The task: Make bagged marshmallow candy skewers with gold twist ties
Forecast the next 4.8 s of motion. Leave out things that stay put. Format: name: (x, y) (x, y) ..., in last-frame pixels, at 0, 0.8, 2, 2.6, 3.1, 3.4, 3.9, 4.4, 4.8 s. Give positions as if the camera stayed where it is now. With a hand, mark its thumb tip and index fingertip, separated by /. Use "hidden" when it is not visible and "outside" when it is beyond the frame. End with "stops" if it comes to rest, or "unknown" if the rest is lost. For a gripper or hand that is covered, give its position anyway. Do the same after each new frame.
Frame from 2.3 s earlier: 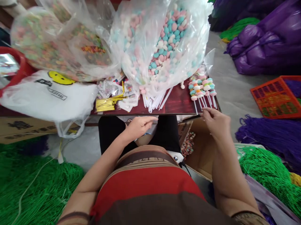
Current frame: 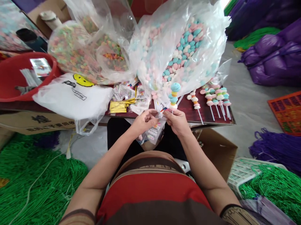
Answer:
blue, yellow and white marshmallow skewer: (174, 97) (171, 100) (157, 113) (157, 115) (168, 114) (173, 115) (168, 102) (173, 106) (173, 119)
clear printed candy bag: (155, 129) (158, 122) (146, 115) (146, 113) (142, 116) (145, 117) (156, 123) (150, 117) (150, 119)
left hand: (159, 119)/(158, 115) (154, 114)/(150, 122) (153, 107)/(152, 102) (151, 109)/(154, 103) (131, 103)/(139, 104) (131, 106)/(141, 104) (161, 124)/(156, 118) (145, 113)/(147, 116) (147, 114)/(150, 115)
right hand: (163, 111)/(165, 114) (164, 111)/(166, 119) (164, 123)/(160, 126) (161, 123)/(157, 126) (174, 124)/(172, 127) (179, 124)/(176, 126) (162, 116)/(163, 120) (176, 119)/(171, 123) (187, 128)/(182, 131)

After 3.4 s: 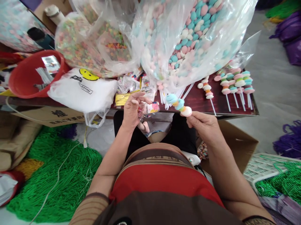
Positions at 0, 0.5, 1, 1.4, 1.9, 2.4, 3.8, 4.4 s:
blue, yellow and white marshmallow skewer: (179, 105) (173, 91) (180, 95) (180, 110) (182, 114) (180, 114) (175, 117) (174, 112)
clear printed candy bag: (149, 109) (161, 115) (155, 108) (155, 110) (159, 116) (159, 114) (160, 118) (157, 104)
left hand: (133, 97)/(144, 95) (166, 115)/(161, 110) (149, 105)/(152, 108) (151, 105)/(155, 107) (158, 110)/(160, 111) (159, 109)/(160, 109) (162, 112)/(164, 111) (160, 114)/(165, 115)
right hand: (186, 115)/(183, 118) (167, 107)/(169, 112) (183, 110)/(177, 114) (195, 119)/(189, 122) (199, 118)/(195, 119) (197, 118)/(194, 119) (189, 119)/(189, 122) (186, 119)/(182, 122)

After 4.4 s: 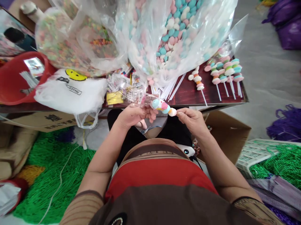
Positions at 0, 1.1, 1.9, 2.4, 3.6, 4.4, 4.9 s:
blue, yellow and white marshmallow skewer: (164, 107) (160, 104) (157, 102) (157, 103) (152, 104) (152, 103) (150, 106)
clear printed candy bag: (145, 100) (144, 95) (139, 94) (141, 94) (138, 89) (137, 91) (130, 88)
left hand: (148, 110)/(155, 111) (146, 91)/(156, 95) (144, 90)/(150, 92) (149, 93)/(156, 94) (153, 94)/(156, 96) (147, 89)/(149, 92) (133, 91)/(147, 88)
right hand: (177, 113)/(174, 115) (172, 111)/(171, 113) (169, 112)/(166, 111) (167, 113)/(165, 112) (161, 121)/(158, 108) (163, 116)/(158, 114) (160, 119)/(156, 121)

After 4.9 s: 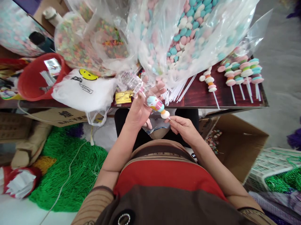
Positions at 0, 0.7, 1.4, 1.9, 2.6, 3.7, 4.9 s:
blue, yellow and white marshmallow skewer: (159, 107) (155, 101) (152, 103) (163, 93) (167, 93) (174, 97) (167, 95)
clear printed candy bag: (140, 89) (144, 91) (143, 94) (159, 82) (169, 85) (180, 92) (170, 90)
left hand: (143, 91)/(156, 88) (166, 99)/(166, 101) (159, 96)/(161, 100) (172, 107)/(171, 102) (165, 109)/(166, 108) (170, 107)/(168, 101) (163, 101)/(165, 105)
right hand: (168, 120)/(164, 122) (166, 114)/(163, 113) (166, 116)/(162, 115) (169, 113)/(164, 105) (168, 103)/(166, 104) (173, 98)/(171, 93) (168, 102)/(165, 103)

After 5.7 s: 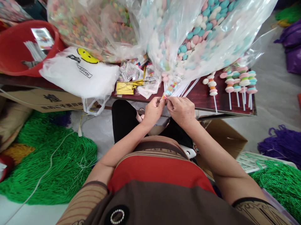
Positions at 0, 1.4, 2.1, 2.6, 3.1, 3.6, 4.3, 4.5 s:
clear printed candy bag: (172, 87) (177, 84) (173, 81) (177, 83) (177, 88) (179, 87) (168, 86) (169, 85)
left hand: (166, 97)/(164, 100) (168, 95)/(167, 100) (166, 96)/(169, 100) (167, 96)/(169, 92) (168, 97)/(168, 92) (175, 98)/(173, 101) (164, 102)/(165, 94) (164, 102)/(165, 94)

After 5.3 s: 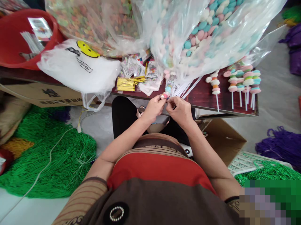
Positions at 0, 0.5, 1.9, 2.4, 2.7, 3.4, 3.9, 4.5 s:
blue, yellow and white marshmallow skewer: (168, 90) (171, 89) (171, 91) (171, 91) (171, 91) (173, 85) (166, 86) (167, 89)
clear printed candy bag: (170, 84) (173, 84) (174, 86) (174, 86) (174, 86) (176, 76) (162, 76) (162, 82)
left hand: (166, 97)/(168, 97) (166, 99)/(169, 92) (166, 100)/(167, 93) (165, 100)/(166, 93) (166, 98)/(167, 94) (169, 96)/(170, 92) (170, 97)/(167, 97) (169, 100)/(165, 104)
right hand: (169, 104)/(167, 104) (169, 97)/(168, 97) (170, 99)/(167, 100) (171, 101)/(168, 102) (168, 103)/(166, 105) (166, 106)/(166, 97) (172, 104)/(169, 95) (172, 101)/(169, 94)

